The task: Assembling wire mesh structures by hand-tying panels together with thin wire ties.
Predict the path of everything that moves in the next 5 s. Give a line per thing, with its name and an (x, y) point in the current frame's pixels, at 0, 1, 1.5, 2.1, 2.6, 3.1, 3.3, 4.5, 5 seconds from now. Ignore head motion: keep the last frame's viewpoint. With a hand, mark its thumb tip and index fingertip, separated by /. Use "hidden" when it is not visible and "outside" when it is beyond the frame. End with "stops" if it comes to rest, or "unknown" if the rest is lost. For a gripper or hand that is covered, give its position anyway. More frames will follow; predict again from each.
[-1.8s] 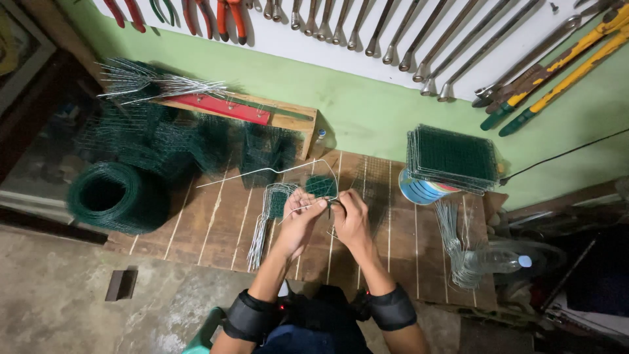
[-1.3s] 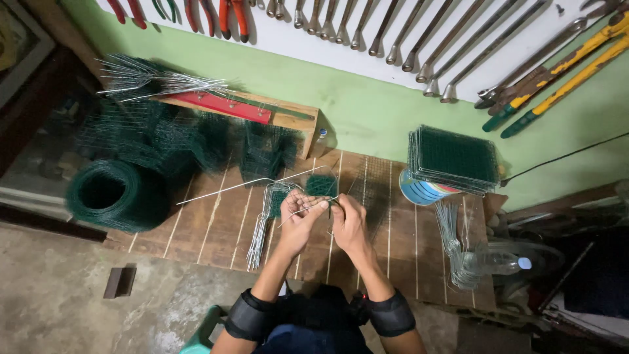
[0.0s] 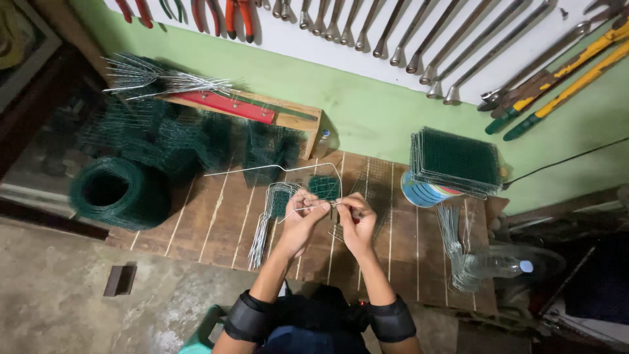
bent wire frame with green mesh panel: (313, 184) (319, 186) (319, 188) (320, 187) (342, 184) (362, 174) (372, 175) (362, 194) (359, 170)
small red-handled pliers: (358, 212) (365, 212) (362, 212) (361, 212) (371, 206) (390, 199) (397, 201) (393, 205) (396, 200)
left hand: (326, 205)/(312, 201) (332, 210)/(318, 207) (329, 212)/(319, 206) (332, 211)/(323, 208) (349, 210)/(341, 204) (348, 197)/(340, 184) (356, 197)/(352, 190) (351, 189)/(338, 159) (365, 197)/(355, 182)
right hand: (340, 205)/(339, 205) (348, 210)/(343, 203) (343, 212)/(344, 199) (345, 210)/(341, 195) (364, 201)/(361, 205) (376, 198)/(373, 192) (386, 196)/(379, 189) (381, 202)/(375, 203) (391, 188)/(383, 192)

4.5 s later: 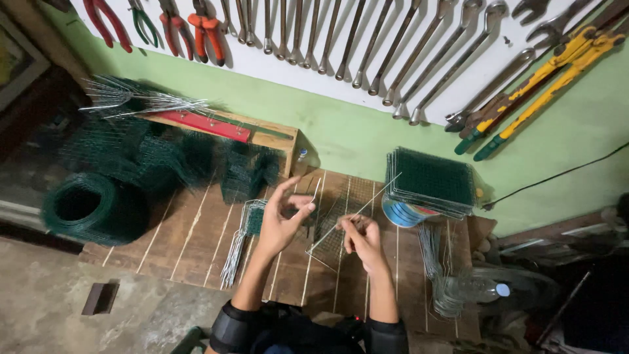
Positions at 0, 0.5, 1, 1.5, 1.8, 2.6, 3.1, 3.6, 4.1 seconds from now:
bent wire frame with green mesh panel: (327, 214) (322, 190) (307, 190) (308, 193) (316, 199) (309, 195) (315, 203) (316, 195) (314, 198)
small red-handled pliers: (358, 225) (360, 220) (354, 222) (353, 225) (357, 223) (336, 218) (332, 229) (351, 212) (348, 215)
left hand: (312, 209)/(300, 179) (325, 216)/(315, 201) (326, 212)/(328, 201) (328, 215)/(329, 204) (332, 216)/(335, 206) (327, 211)/(326, 201) (325, 212)/(327, 202) (328, 216)/(330, 203) (331, 219)/(332, 207)
right hand: (345, 222)/(340, 223) (355, 208)/(348, 212) (336, 217)/(337, 208) (335, 215)/(336, 213) (341, 213)/(342, 218) (335, 217)/(328, 213) (338, 214)/(330, 231) (338, 218)/(345, 202) (337, 216)/(343, 207)

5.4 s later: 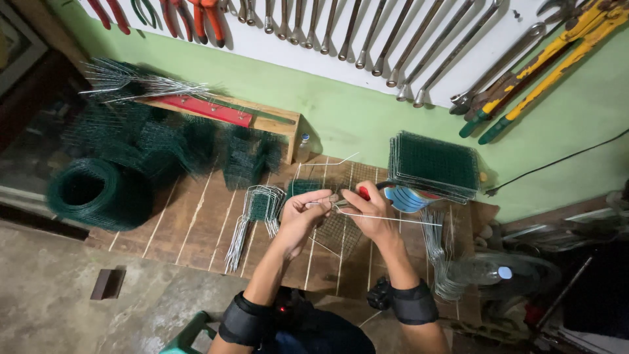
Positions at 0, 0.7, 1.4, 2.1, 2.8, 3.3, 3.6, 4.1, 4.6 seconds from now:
bent wire frame with green mesh panel: (318, 184) (327, 190) (317, 185) (318, 183) (309, 175) (293, 173) stops
small red-handled pliers: (360, 194) (362, 198) (349, 209) (350, 218) (336, 212) (329, 208) (324, 209) (311, 200) (306, 197)
left hand: (326, 204)/(331, 192) (329, 212)/(335, 201) (333, 210)/(335, 199) (330, 213)/(324, 184) (311, 205)/(305, 179) (295, 201)/(294, 179) (294, 198)/(290, 186) (291, 191)/(287, 172) (296, 194)/(293, 178)
right hand: (338, 210)/(345, 192) (344, 220)/(348, 200) (340, 211)/(349, 205) (345, 203)/(340, 211) (332, 200)/(328, 194) (318, 196)/(313, 192) (312, 198)/(308, 194) (309, 205)/(303, 199) (304, 198)/(303, 196)

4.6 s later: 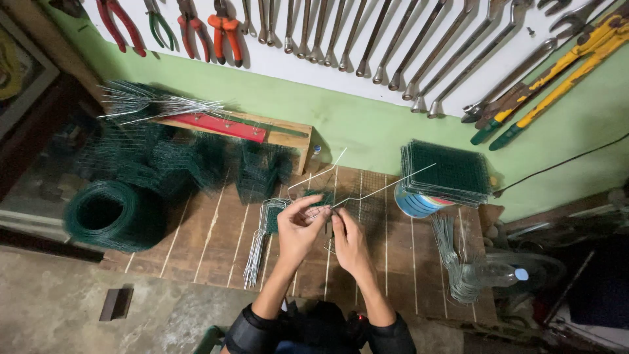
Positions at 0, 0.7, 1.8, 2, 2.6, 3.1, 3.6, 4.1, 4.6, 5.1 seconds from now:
bent wire frame with green mesh panel: (317, 191) (318, 196) (320, 195) (319, 199) (322, 193) (330, 201) (320, 193) (329, 199) (332, 213) (334, 213)
small red-handled pliers: (335, 214) (336, 216) (344, 216) (340, 217) (341, 214) (356, 208) (340, 216) (351, 212) (365, 209) (366, 211)
left hand: (327, 212)/(323, 197) (324, 215)/(321, 202) (328, 222)/(327, 206) (330, 219)/(327, 206) (322, 218)/(322, 199) (325, 222)/(330, 204) (327, 218)/(325, 201) (331, 220)/(325, 199) (315, 218)/(316, 210) (315, 214)/(317, 195)
right hand: (335, 216)/(332, 213) (333, 217)/(335, 205) (336, 221)/(343, 207) (335, 218)/(338, 210) (334, 223)/(340, 205) (336, 228)/(341, 210) (337, 219)/(339, 213) (339, 207)/(339, 203) (352, 205)/(347, 205) (353, 207)/(344, 197)

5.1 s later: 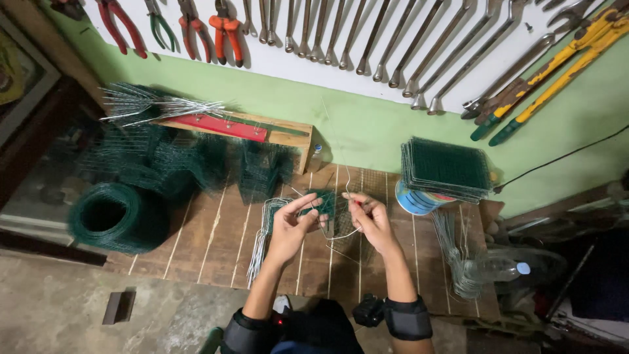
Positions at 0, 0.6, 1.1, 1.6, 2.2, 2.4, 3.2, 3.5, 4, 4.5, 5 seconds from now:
bent wire frame with green mesh panel: (334, 211) (329, 191) (332, 190) (325, 189) (316, 191) (311, 195) (305, 198) (306, 198) (307, 206) (309, 197) (316, 199)
small red-handled pliers: (366, 209) (355, 220) (357, 216) (352, 218) (355, 213) (350, 212) (325, 217) (325, 217) (328, 217) (329, 219) (340, 216)
left hand: (315, 213)/(317, 194) (316, 211)/(313, 206) (320, 216)/(314, 195) (316, 215)/(305, 195) (305, 214)/(306, 201) (314, 218)/(316, 204) (313, 218)/(311, 205) (314, 219)/(313, 206) (318, 218)/(319, 210) (310, 220)/(310, 204) (317, 226)/(319, 208)
right hand: (353, 205)/(344, 196) (339, 214)/(335, 215) (343, 210)/(338, 216) (335, 211)/(333, 216) (342, 206)/(338, 211) (339, 208)/(336, 208) (326, 220)/(326, 214) (327, 222)/(324, 214) (329, 220)/(330, 221) (328, 223)/(328, 213) (330, 225)/(332, 212)

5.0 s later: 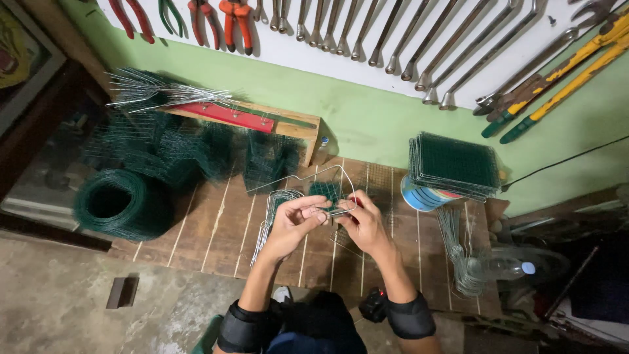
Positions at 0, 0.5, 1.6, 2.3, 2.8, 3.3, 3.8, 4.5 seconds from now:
bent wire frame with green mesh panel: (322, 190) (326, 189) (314, 190) (372, 181) (374, 179) (375, 187) (370, 189) (377, 188)
small red-handled pliers: (346, 207) (348, 207) (343, 217) (393, 205) (395, 208) (394, 213) (391, 218) (396, 219)
left hand: (322, 217)/(325, 199) (326, 217)/(328, 199) (323, 210)/(323, 194) (357, 207)/(357, 184) (376, 214)/(376, 192) (370, 216)/(371, 196) (363, 211)/(364, 202) (375, 214)/(371, 196)
right hand: (336, 217)/(339, 204) (338, 216)/(344, 204) (337, 219)/(342, 216) (379, 200)/(375, 208) (382, 203)/(379, 211) (381, 207)/(381, 218) (375, 211)/(380, 228) (384, 210)/(376, 218)

